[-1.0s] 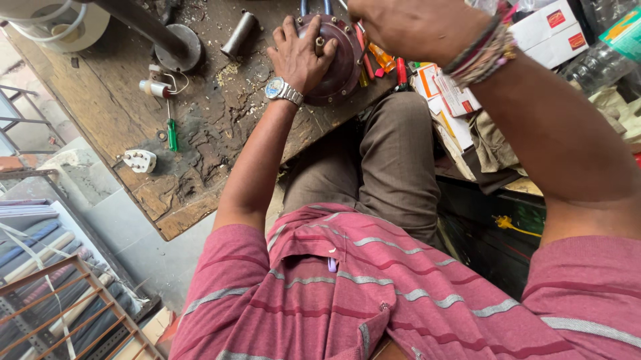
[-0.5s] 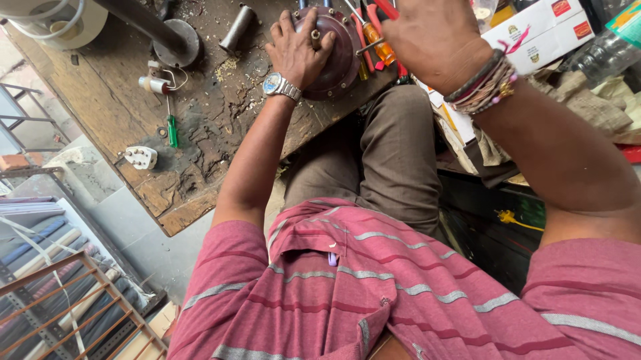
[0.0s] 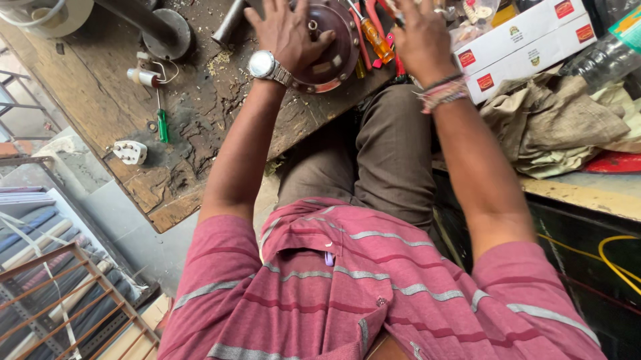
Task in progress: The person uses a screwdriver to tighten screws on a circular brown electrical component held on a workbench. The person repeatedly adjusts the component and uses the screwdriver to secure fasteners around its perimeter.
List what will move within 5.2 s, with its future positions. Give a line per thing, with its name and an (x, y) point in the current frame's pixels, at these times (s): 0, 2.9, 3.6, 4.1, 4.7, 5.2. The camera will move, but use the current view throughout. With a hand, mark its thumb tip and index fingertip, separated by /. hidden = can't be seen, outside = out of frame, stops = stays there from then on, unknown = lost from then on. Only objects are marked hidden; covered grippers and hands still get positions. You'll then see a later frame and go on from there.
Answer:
black-handled screwdriver: (393, 12) (405, 28) (381, 14) (363, 41) (374, 34) (386, 27)
right hand: (396, 28)/outside (400, 32)/(447, 0) (372, 26)/(396, 4) (355, 35)/(381, 9) (355, 23)/(374, 8) (380, 8)/(372, 17)

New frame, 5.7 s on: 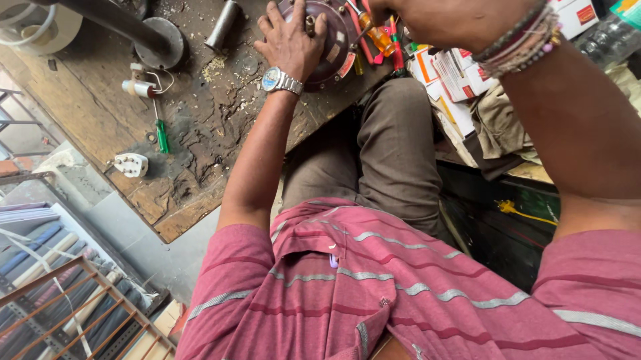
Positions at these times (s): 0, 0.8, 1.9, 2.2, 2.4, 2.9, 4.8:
black-handled screwdriver: (368, 26) hidden (379, 7) (379, 7) (379, 7) (379, 7) hidden
right hand: (384, 20)/(375, 15) (411, 1)/outside (350, 50)/(354, 44) (356, 38)/(363, 31) (359, 40)/(362, 33) (349, 48)/(356, 42) unknown

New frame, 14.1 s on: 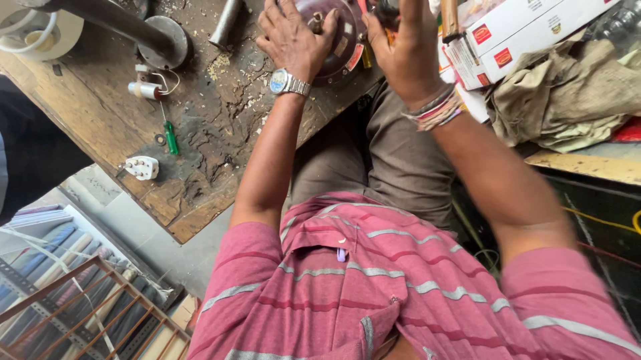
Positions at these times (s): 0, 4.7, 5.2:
left hand: (333, 15)/outside (341, 27)/outside (331, 22)/outside

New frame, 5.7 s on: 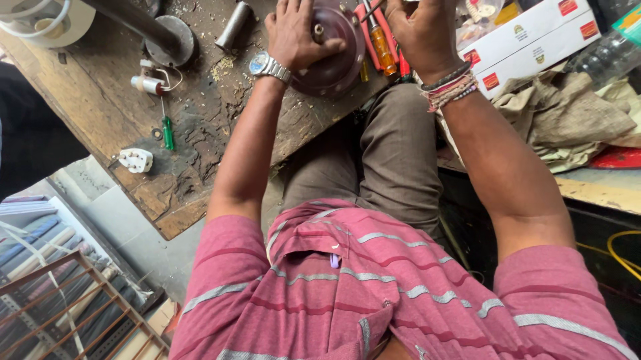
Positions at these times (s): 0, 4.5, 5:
round brown electrical component: (324, 48) (332, 68) (335, 79)
left hand: (342, 46)/outside (339, 49)/(324, 15) (342, 63)/(332, 30)

